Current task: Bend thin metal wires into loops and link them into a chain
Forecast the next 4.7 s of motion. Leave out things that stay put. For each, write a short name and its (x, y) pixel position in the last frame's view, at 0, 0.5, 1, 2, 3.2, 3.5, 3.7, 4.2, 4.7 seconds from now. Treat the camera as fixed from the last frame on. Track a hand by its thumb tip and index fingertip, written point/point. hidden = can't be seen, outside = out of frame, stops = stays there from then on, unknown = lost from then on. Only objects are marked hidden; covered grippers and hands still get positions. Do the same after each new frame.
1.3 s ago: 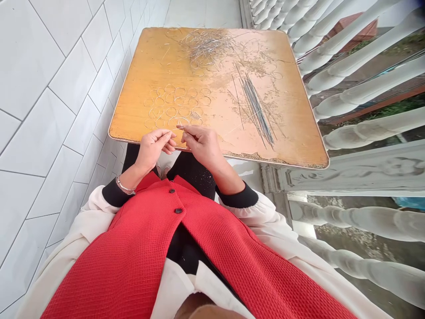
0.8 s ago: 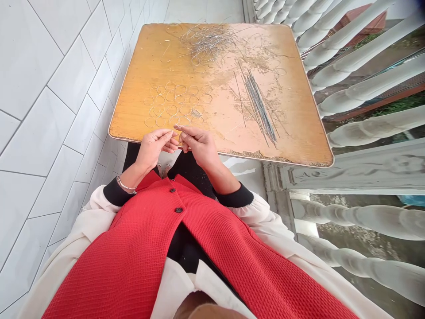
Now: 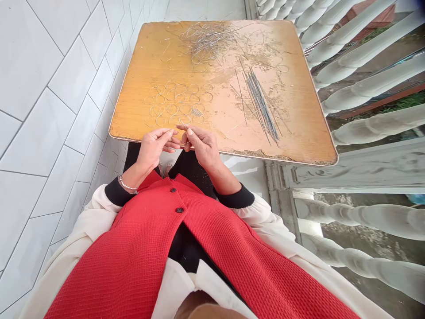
thin bent metal wire: (179, 135) (177, 127) (178, 126) (184, 148) (185, 151) (184, 156) (186, 153) (185, 149) (180, 133)
left hand: (175, 127)/(177, 134) (174, 126)/(175, 134) (175, 129)/(176, 135) (182, 144)/(180, 149) (182, 146)/(181, 149) (187, 151)/(181, 155) (184, 138)/(182, 150) (185, 137)/(181, 147) (173, 126)/(173, 133)
right hand: (187, 129)/(174, 131) (181, 129)/(179, 123) (182, 129)/(181, 126) (186, 126)/(179, 128) (188, 127)/(183, 133) (184, 133)/(181, 140) (186, 127)/(180, 128) (186, 131)/(187, 139) (195, 125)/(189, 129)

